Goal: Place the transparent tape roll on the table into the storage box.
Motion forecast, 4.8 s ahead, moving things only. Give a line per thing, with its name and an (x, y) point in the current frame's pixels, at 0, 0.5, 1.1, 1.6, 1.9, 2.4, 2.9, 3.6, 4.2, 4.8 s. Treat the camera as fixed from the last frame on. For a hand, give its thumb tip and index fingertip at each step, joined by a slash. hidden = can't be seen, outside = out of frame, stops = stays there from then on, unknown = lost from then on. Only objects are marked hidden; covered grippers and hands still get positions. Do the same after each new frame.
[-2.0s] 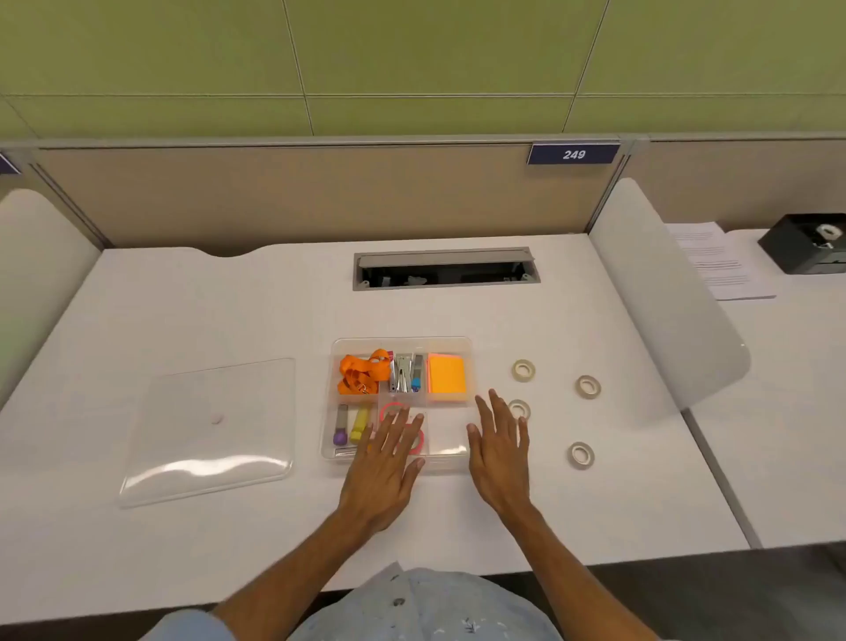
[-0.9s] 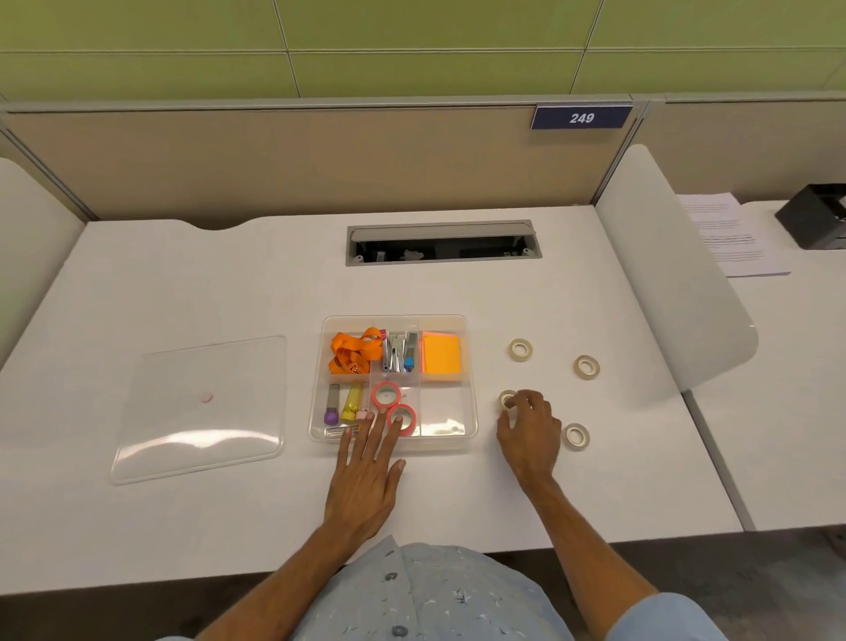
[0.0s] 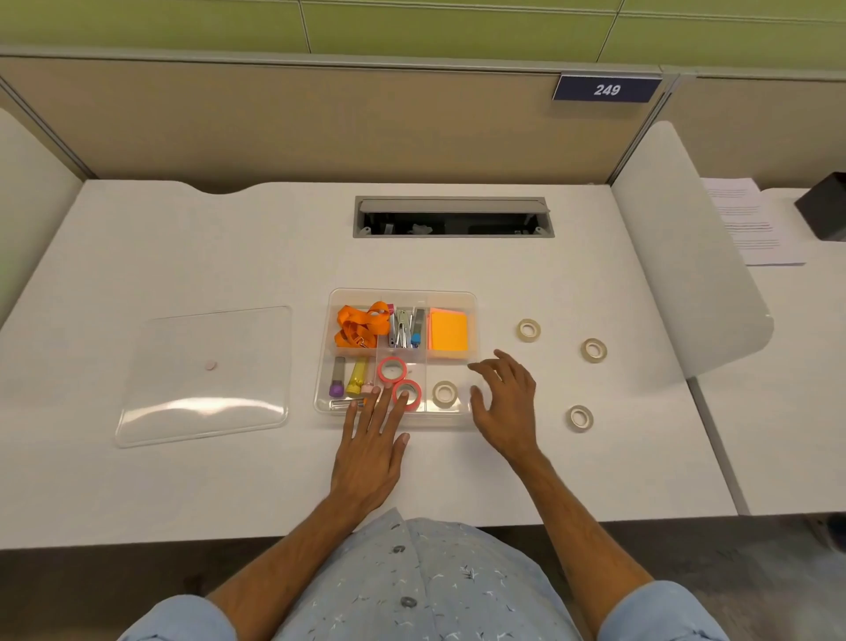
small transparent tape roll: (579, 418) (579, 414) (512, 382) (461, 399) stops
small transparent tape roll: (527, 329) (527, 329) (527, 329) (527, 329) (527, 329) (527, 329) (510, 358) (463, 389) stops
small transparent tape roll: (594, 349) (594, 349) (594, 349) (594, 349) (594, 349) (594, 349) (594, 349) (594, 349) (581, 357) (514, 376)
right hand: (475, 387)/(476, 367) (562, 424)/(575, 402) (501, 398)/(511, 371) (474, 396)/(476, 380) (519, 379)/(516, 366) (527, 363)/(533, 336) (504, 372)/(513, 357) (503, 380)/(505, 353) (576, 391)/(587, 365) (515, 392)/(523, 375)

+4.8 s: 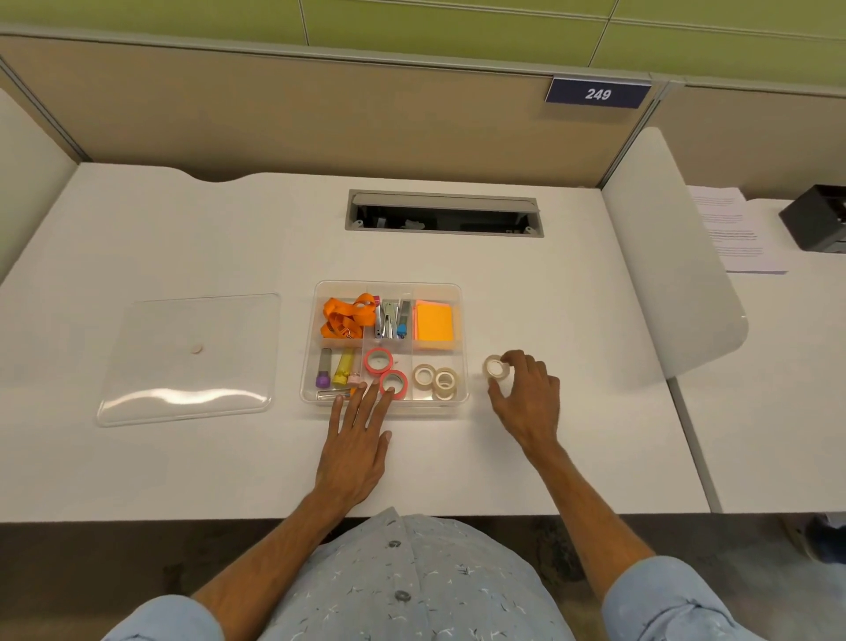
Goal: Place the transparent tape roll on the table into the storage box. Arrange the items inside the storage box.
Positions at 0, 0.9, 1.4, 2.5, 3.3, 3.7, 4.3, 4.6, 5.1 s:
small transparent tape roll: (496, 367) hidden hidden (427, 386) (430, 374) hidden hidden hidden (443, 380)
right hand: (497, 383)/(505, 366) (430, 386)/(429, 368) (425, 386)/(425, 370) (438, 375)/(436, 361) (440, 363)/(446, 363) (438, 352)/(443, 352) (422, 364)/(436, 351) (416, 367)/(434, 354) (441, 376)/(446, 359)

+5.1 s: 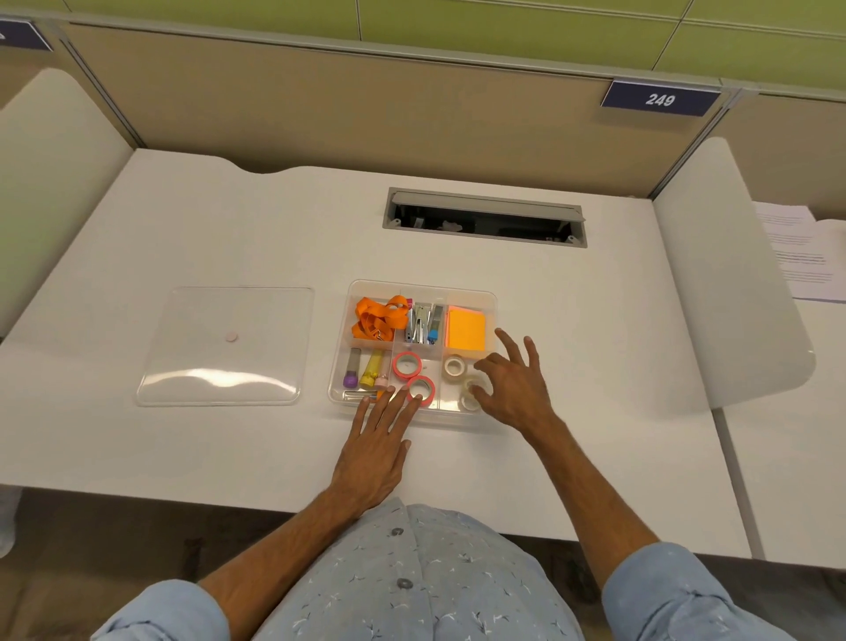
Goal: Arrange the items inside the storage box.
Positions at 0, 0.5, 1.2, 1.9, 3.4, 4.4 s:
small transparent tape roll: (472, 390) (470, 390) (454, 394) stops
right hand: (471, 387)/(477, 369) (464, 394)/(475, 370) (447, 392)/(458, 382) (468, 393)/(478, 385) (457, 392)/(466, 389) (460, 401)/(464, 399)

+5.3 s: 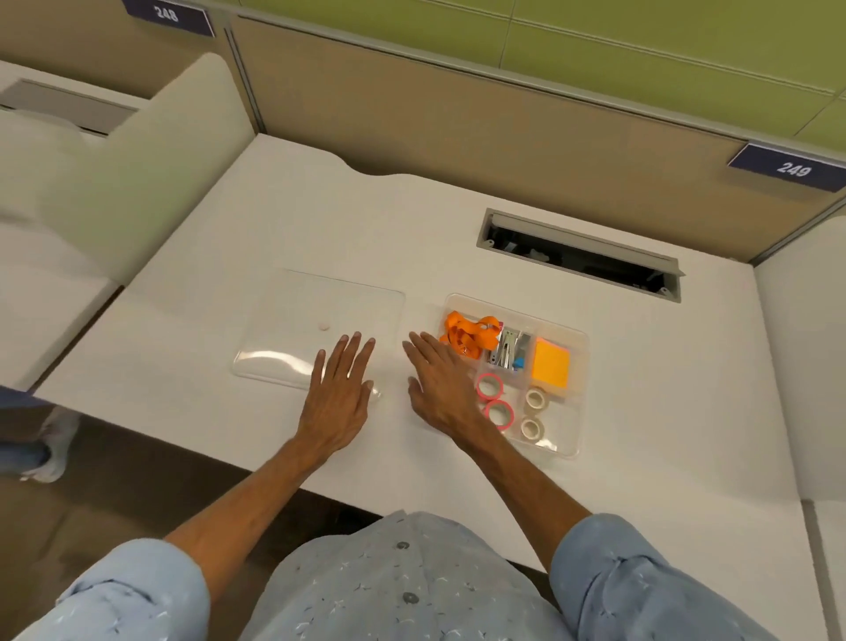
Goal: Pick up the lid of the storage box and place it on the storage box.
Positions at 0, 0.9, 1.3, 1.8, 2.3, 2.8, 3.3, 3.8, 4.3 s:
clear plastic box lid: (322, 330) (318, 331) (300, 333) (279, 304) (312, 325) (437, 317) (499, 349) (507, 367) (508, 368)
left hand: (367, 379)/(365, 341) (287, 389)/(294, 385) (260, 376)/(271, 366) (193, 301)/(140, 282) (229, 303)/(231, 304) (348, 318)/(357, 297) (422, 350)/(424, 317) (433, 368)/(428, 334) (431, 370)/(425, 340)
right hand: (415, 378)/(410, 340) (360, 402)/(348, 374) (372, 364)/(359, 334) (355, 319)/(348, 320) (391, 319)/(388, 327) (517, 343)/(525, 322) (586, 390)/(594, 370) (590, 406)/(596, 389) (591, 404)/(596, 387)

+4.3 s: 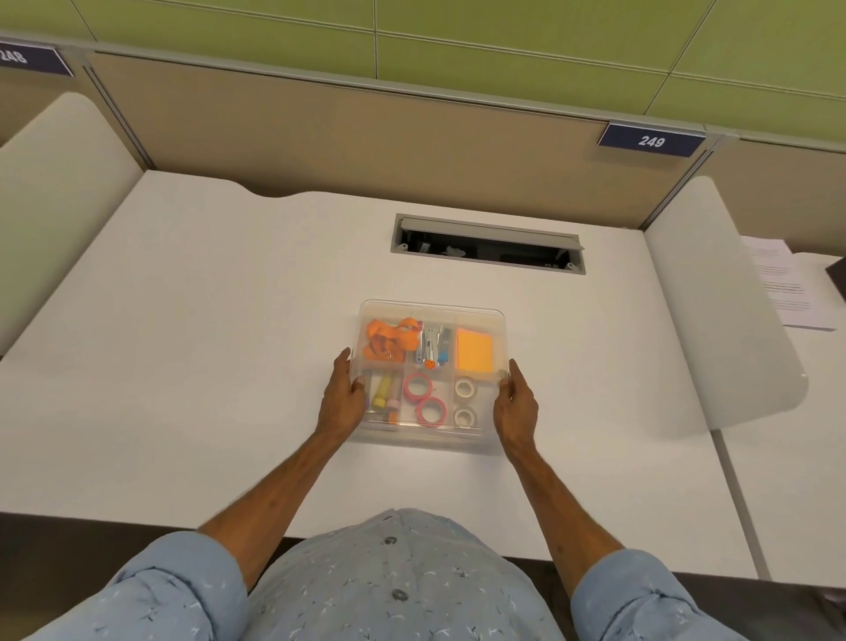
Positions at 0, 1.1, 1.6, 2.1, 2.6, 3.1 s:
left hand: (355, 382)/(345, 353) (413, 413)/(381, 360) (411, 409)/(389, 361) (407, 380)/(387, 343) (393, 322)/(384, 291) (392, 325)/(386, 298)
right hand: (511, 384)/(515, 367) (457, 399)/(472, 365) (448, 398)/(469, 362) (454, 376)/(470, 346) (473, 326)/(482, 301) (469, 327)/(479, 303)

